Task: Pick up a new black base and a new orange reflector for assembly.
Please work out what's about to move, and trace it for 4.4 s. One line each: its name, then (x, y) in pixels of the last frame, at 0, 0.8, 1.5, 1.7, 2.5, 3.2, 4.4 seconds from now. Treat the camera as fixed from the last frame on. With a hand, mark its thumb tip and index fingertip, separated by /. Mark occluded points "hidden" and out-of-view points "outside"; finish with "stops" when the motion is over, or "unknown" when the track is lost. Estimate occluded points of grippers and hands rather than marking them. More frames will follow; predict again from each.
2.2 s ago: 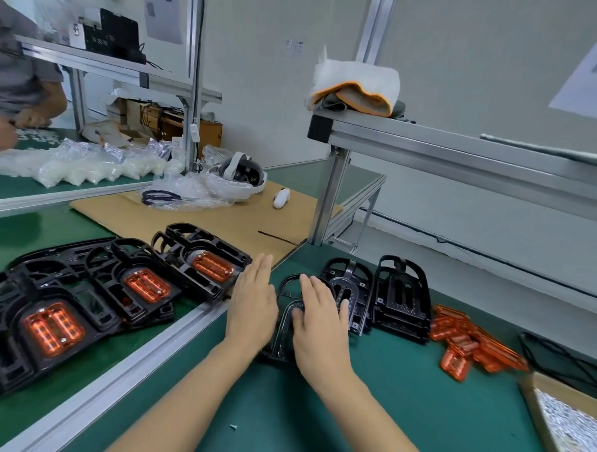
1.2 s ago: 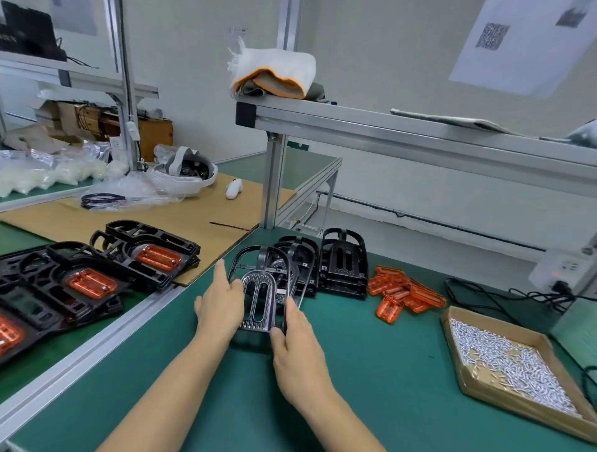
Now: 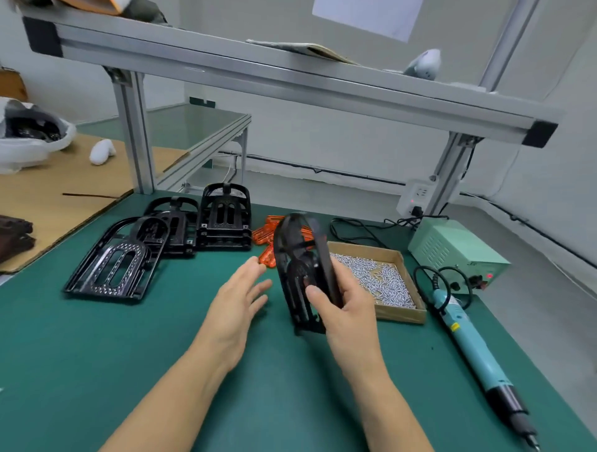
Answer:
black plastic base: (306, 272) (282, 331) (281, 350) (284, 351) (295, 361) stops
teal electric screwdriver: (476, 354) (476, 354) (476, 354) (485, 359) (524, 294) (515, 295) (425, 272)
orange reflector: (269, 257) (269, 257) (269, 257) (269, 257) (269, 257) (269, 257) (281, 275)
left hand: (258, 264)/(260, 254) (255, 307)/(264, 283) (257, 305)/(267, 295) (266, 305)/(274, 301) (326, 278)/(329, 279) (361, 282)/(360, 284) (274, 267)/(263, 235)
right hand: (308, 289)/(303, 259) (262, 372)/(252, 330) (457, 345)/(484, 320) (459, 354)/(473, 330) (466, 263)/(487, 260) (458, 268)/(468, 266) (378, 265)/(390, 256)

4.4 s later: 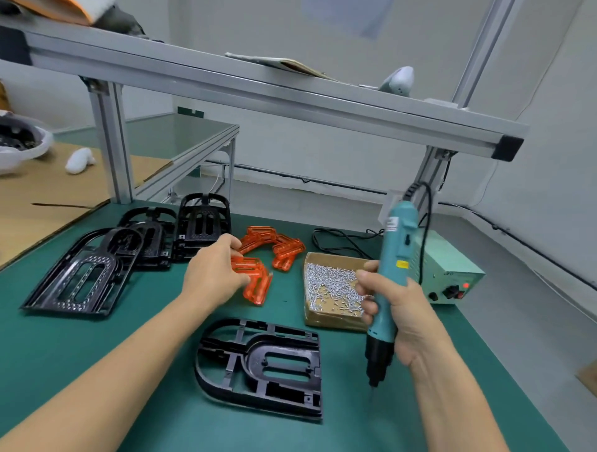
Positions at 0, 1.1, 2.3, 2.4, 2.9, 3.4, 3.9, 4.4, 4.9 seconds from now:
black plastic base: (261, 366) (261, 366) (261, 366) (261, 366) (261, 366) (261, 366) (261, 366) (261, 366) (265, 381)
teal electric screwdriver: (392, 284) (357, 297) (333, 319) (340, 313) (364, 304) (376, 292) (383, 291) (382, 291) (378, 294)
orange reflector: (243, 267) (301, 304) (289, 342) (288, 338) (291, 361) (290, 367) (286, 368) (290, 372) (292, 370)
left hand: (251, 279)/(239, 246) (300, 331)/(302, 286) (291, 362)/(304, 323) (291, 361)/(301, 322) (293, 381)/(306, 327) (292, 379)/(294, 351) (296, 373)/(301, 349) (308, 389)/(321, 353) (306, 378)/(327, 357)
right hand: (350, 277)/(363, 268) (318, 303)/(335, 287) (295, 338)/(314, 320) (301, 313)/(316, 310) (324, 292)/(341, 292) (336, 280)/(351, 279) (342, 278)/(356, 276) (341, 280)/(356, 276) (338, 281)/(354, 279)

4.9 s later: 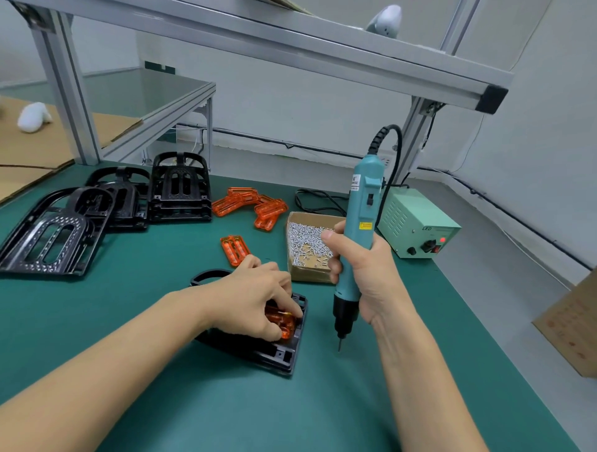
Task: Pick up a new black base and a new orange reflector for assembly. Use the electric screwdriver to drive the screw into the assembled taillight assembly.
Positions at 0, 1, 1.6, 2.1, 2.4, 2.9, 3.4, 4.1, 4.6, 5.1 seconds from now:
black plastic base: (250, 331) (259, 326) (250, 310) (256, 312) stops
teal electric screwdriver: (358, 240) (394, 239) (413, 241) (430, 239) (432, 242) (432, 247) (427, 246) (435, 241) (433, 225) (430, 222)
orange reflector: (277, 322) (281, 315) (280, 309) stops
small silver screw: hidden hidden hidden hidden hidden hidden hidden (295, 271) (286, 278) (282, 278)
left hand: (290, 326)/(310, 307) (291, 329)/(306, 302) (288, 346)/(299, 298) (311, 248)/(311, 248) (322, 258)/(320, 258) (310, 251)/(313, 253) (316, 251)/(322, 257) (299, 279)/(300, 267) (284, 283)/(289, 285) (281, 281)/(290, 277)
right hand: (319, 233)/(335, 230) (355, 227)/(368, 227) (373, 224)/(385, 227) (389, 223)/(400, 224) (392, 225)/(404, 224) (392, 228)/(405, 228) (390, 228)/(402, 227) (399, 219)/(411, 221) (404, 200)/(413, 205) (395, 198)/(406, 199)

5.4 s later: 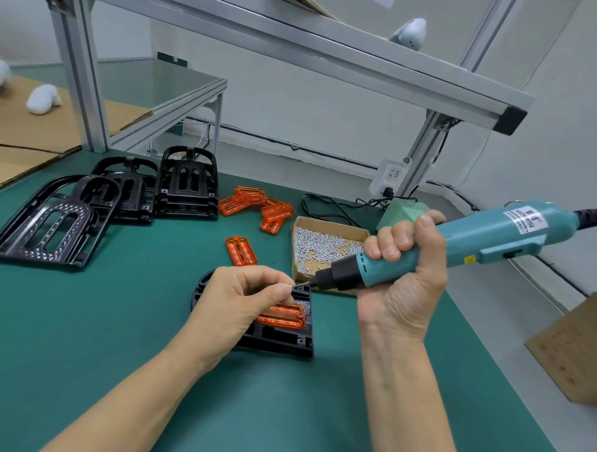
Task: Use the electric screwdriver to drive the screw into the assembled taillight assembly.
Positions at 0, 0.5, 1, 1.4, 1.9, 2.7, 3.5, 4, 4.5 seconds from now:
teal electric screwdriver: (451, 244) (441, 251) (404, 233) (382, 224) (369, 219) (369, 221) (377, 227) (376, 226) (449, 224)
small silver screw: (292, 287) (294, 288) (305, 307) (302, 311) (299, 313) (300, 313) (302, 315) (308, 314) hidden
left hand: (291, 287)/(297, 288) (295, 291)/(302, 280) (303, 366)/(313, 323) (300, 348)/(313, 322) (300, 344)/(312, 320) (300, 345)/(311, 322) (299, 348)/(311, 325) (304, 350)/(314, 327) (324, 340)/(322, 318)
right hand: (412, 216)/(425, 218) (405, 224)/(416, 227) (360, 223)/(372, 219) (339, 219)/(350, 214) (327, 217)/(337, 212) (327, 223)/(344, 219) (332, 238)/(336, 219) (336, 225)/(349, 217) (401, 208)/(416, 205)

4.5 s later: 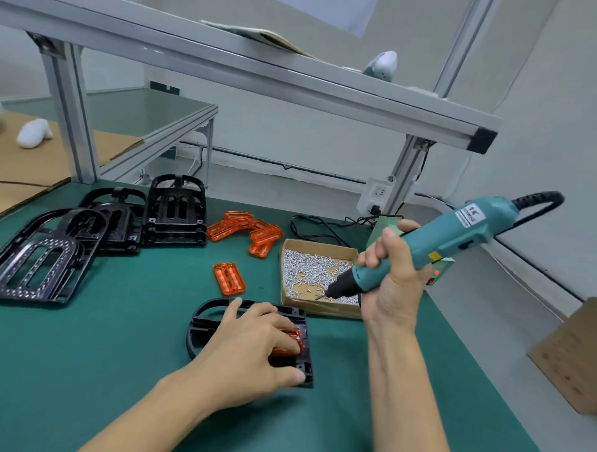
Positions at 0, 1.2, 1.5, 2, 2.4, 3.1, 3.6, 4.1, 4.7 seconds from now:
teal electric screwdriver: (426, 245) (444, 266) (429, 260) (411, 252) (409, 250) (407, 253) (395, 240) (326, 233) (312, 230)
small silver screw: hidden (287, 278) (265, 297) (262, 296) (265, 294) (267, 294) (272, 307) (260, 330) (258, 330)
left hand: (312, 368)/(310, 344) (289, 284)/(299, 275) (263, 302)/(277, 292) (253, 296)/(261, 286) (258, 301)/(267, 292) (260, 305)/(267, 296) (262, 327)/(249, 269) (262, 368)/(258, 283) (267, 368)/(258, 290)
right hand: (380, 232)/(394, 228) (405, 242)/(420, 242) (391, 235)/(406, 235) (368, 226)/(384, 222) (364, 226)/(382, 223) (362, 231)/(376, 221) (350, 226)/(364, 219) (281, 237)/(291, 227) (270, 238)/(279, 228)

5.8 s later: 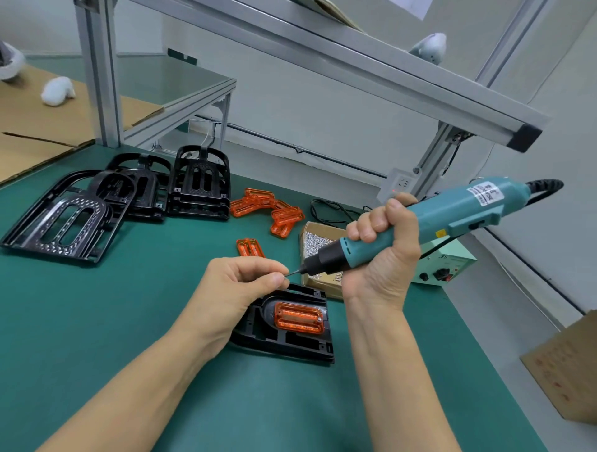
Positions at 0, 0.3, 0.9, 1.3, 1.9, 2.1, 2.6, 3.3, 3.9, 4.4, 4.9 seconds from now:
teal electric screwdriver: (420, 223) (419, 215) (342, 204) (335, 205) (335, 210) (332, 215) (440, 200) (445, 331) (432, 347) (435, 349) (435, 340)
small silver screw: (285, 276) (289, 277) (282, 306) (280, 307) (280, 307) (279, 308) (279, 312) hidden hidden hidden hidden
left hand: (281, 279)/(287, 275) (285, 276)/(285, 251) (281, 345)/(282, 262) (279, 344)/(281, 262) (280, 343)/(277, 261) (280, 343)/(277, 262) (279, 341)/(276, 262) (280, 341)/(278, 264) (280, 336)/(279, 261) (277, 339)/(276, 260) (260, 342)/(267, 260)
right hand: (379, 204)/(393, 200) (377, 197)/(392, 192) (299, 213)/(307, 201) (292, 216)/(299, 206) (290, 222)/(304, 212) (284, 234)/(297, 224) (393, 178)/(406, 185) (425, 316)/(451, 320) (406, 321)/(436, 333) (403, 298)/(436, 293) (358, 295)/(360, 270)

